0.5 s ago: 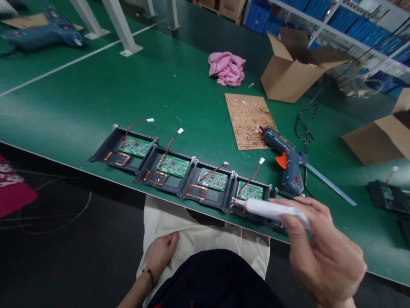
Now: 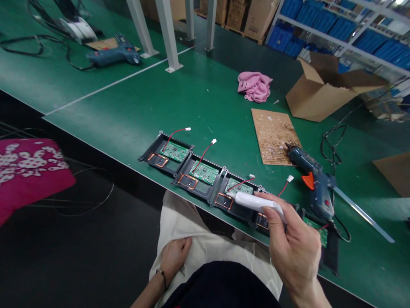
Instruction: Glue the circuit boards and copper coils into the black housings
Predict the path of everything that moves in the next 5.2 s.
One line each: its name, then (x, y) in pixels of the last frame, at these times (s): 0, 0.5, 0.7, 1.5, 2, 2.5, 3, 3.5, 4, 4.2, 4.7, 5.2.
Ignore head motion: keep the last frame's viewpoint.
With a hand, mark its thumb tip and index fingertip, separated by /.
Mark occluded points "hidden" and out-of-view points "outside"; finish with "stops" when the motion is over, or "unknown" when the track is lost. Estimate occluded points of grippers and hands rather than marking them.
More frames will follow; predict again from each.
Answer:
white glue tube: (257, 203) (244, 198) (245, 199) (244, 202) (242, 202) (236, 203) (198, 173) (191, 171) (190, 173) (191, 174) stops
right hand: (269, 209)/(262, 196) (254, 203)/(246, 191) (255, 205)/(247, 194) (255, 202)/(246, 196) (253, 202)/(245, 196) (245, 212)/(234, 200) (206, 175)/(200, 167) (199, 172)/(196, 165) (198, 174)/(191, 168) (198, 175)/(192, 170) (202, 170)/(196, 171) (202, 170)/(197, 170)

